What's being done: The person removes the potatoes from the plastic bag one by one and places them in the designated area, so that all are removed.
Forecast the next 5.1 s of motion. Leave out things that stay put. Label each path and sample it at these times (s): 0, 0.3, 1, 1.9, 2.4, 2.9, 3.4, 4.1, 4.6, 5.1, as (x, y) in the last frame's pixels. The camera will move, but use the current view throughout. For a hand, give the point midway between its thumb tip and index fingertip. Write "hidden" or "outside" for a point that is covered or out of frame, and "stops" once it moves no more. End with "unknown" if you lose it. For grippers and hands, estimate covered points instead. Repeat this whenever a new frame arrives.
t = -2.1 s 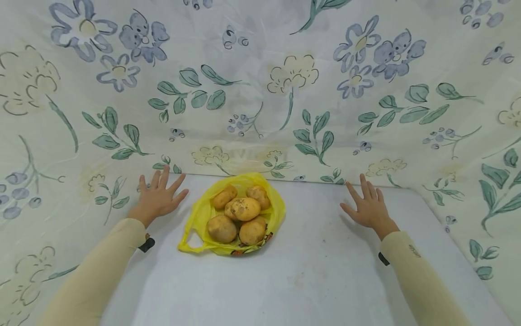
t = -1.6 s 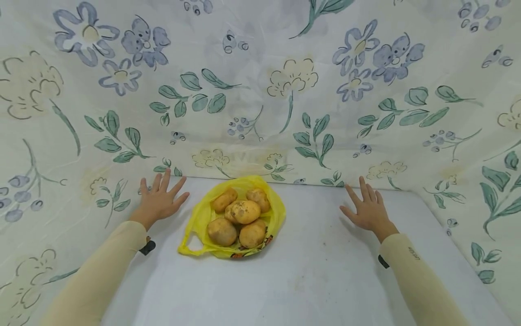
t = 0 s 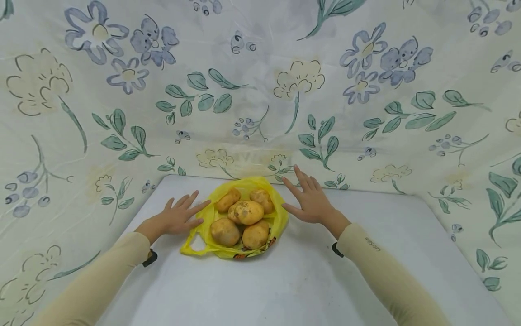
right hand: (270, 191) (256, 199) unknown

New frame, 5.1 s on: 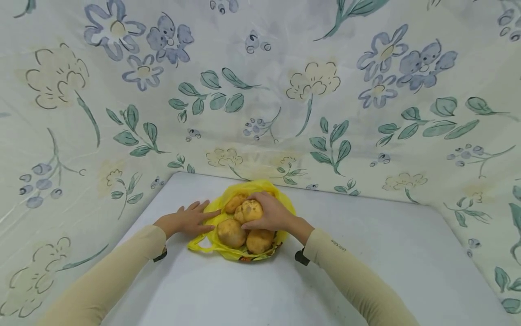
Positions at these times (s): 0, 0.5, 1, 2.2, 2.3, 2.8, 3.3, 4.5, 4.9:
oval yellow potato with dark spots: (252, 210) (255, 207) (270, 201) (300, 195) (302, 196) (307, 196) (313, 197) (312, 203) (311, 204)
right hand: (231, 212) (231, 205) (247, 199) (280, 193) (281, 193) (285, 191) (294, 195) (294, 200) (294, 203)

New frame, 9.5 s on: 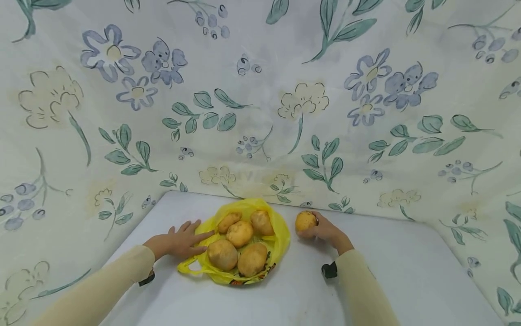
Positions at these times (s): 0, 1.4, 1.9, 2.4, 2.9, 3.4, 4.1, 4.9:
right hand: (290, 221) (290, 221) (292, 222) (293, 222) (293, 219) (311, 204) (319, 200) unknown

